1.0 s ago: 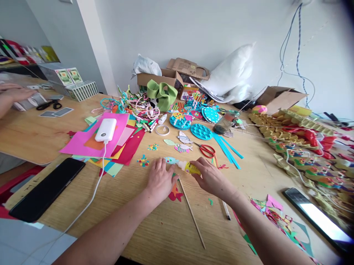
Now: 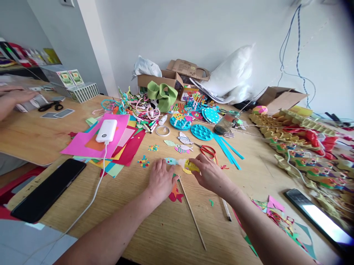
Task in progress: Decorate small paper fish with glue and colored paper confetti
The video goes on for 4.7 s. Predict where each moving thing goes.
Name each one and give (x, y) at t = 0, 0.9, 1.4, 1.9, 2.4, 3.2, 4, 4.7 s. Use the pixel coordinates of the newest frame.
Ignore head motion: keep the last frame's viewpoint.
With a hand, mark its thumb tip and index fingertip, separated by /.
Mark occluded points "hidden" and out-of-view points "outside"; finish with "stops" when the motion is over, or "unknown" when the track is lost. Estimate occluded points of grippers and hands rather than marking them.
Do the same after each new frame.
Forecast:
small glue bottle with yellow label: (191, 166) (190, 167) (190, 166) (190, 157) (184, 153) (182, 154) (182, 154) (179, 150)
right hand: (194, 171)/(189, 163) (195, 173)/(187, 165) (195, 170)/(188, 166) (196, 162)/(186, 156) (184, 156)/(183, 148) (182, 158)/(180, 148) (182, 158)/(179, 148) (181, 153)/(177, 142)

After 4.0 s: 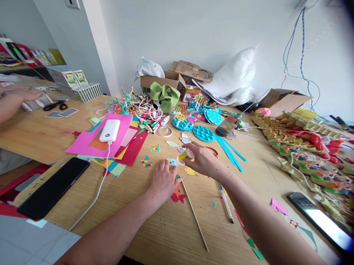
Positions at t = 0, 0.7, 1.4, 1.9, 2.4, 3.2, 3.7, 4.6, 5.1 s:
small glue bottle with yellow label: (184, 155) (182, 151) (181, 151) (183, 153) (183, 152) (182, 154) (182, 153) (197, 147) (218, 147)
right hand: (185, 159)/(182, 149) (183, 154)/(180, 143) (183, 154)/(179, 143) (184, 157)/(181, 146) (184, 156)/(181, 146) (183, 157)/(179, 147) (183, 157)/(180, 146) (196, 148)/(197, 143) (217, 147)/(220, 146)

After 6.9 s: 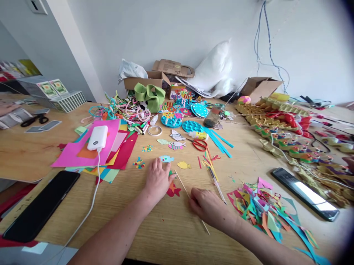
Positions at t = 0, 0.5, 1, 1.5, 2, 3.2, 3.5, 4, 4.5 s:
thin wooden skewer: (192, 202) (211, 177) (206, 146) (177, 123) (175, 126) (167, 132) (172, 140) (171, 142) (171, 139)
right hand: (194, 198)/(194, 204) (207, 171)/(206, 164) (198, 144)/(202, 138) (173, 121)/(175, 127) (172, 124)/(174, 130) (163, 133)/(167, 140) (169, 140)/(173, 146) (167, 144)/(170, 150) (168, 140)/(170, 146)

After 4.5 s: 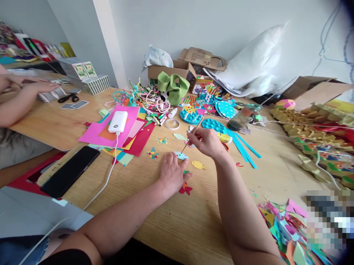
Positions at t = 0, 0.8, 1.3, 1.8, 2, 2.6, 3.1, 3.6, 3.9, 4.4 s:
thin wooden skewer: (192, 135) (191, 136) (173, 132) (162, 135) (162, 136) (171, 130) (198, 137) stops
left hand: (191, 173)/(186, 158) (191, 173)/(186, 158) (192, 173)/(185, 160) (186, 169)/(184, 159) (185, 168)/(184, 157) (191, 173)/(184, 161) stops
right hand: (188, 135)/(188, 142) (185, 137)/(187, 144) (170, 131)/(170, 138) (158, 135)/(162, 143) (158, 136)/(161, 143) (167, 128)/(169, 136) (196, 134)/(199, 144) (195, 134)/(198, 143) stops

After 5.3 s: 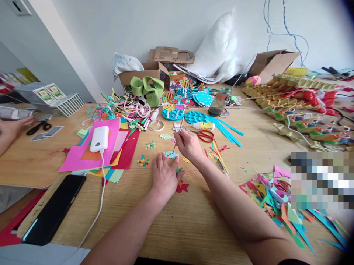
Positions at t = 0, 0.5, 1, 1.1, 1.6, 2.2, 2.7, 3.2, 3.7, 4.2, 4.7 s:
thin wooden skewer: (179, 135) (179, 135) (179, 135) (179, 135) (178, 135) (179, 136) (178, 135) (180, 132) (159, 133) (182, 121) (177, 125)
right hand: (175, 134)/(180, 142) (175, 134)/(180, 141) (175, 134)/(179, 142) (175, 134)/(179, 141) (174, 135)/(180, 142) (175, 137)/(179, 143) (173, 136)/(178, 142) (172, 133)/(175, 140) (150, 136)/(154, 142) (173, 121)/(176, 128) (170, 128)/(171, 134)

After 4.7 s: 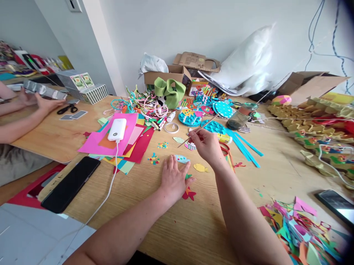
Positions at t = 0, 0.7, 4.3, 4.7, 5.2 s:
thin wooden skewer: (197, 131) (194, 132) (173, 152) (177, 144) (193, 131)
right hand: (190, 132)/(189, 138) (185, 133)/(184, 139) (167, 149)/(157, 144) (170, 142)/(163, 141) (188, 129)/(185, 133)

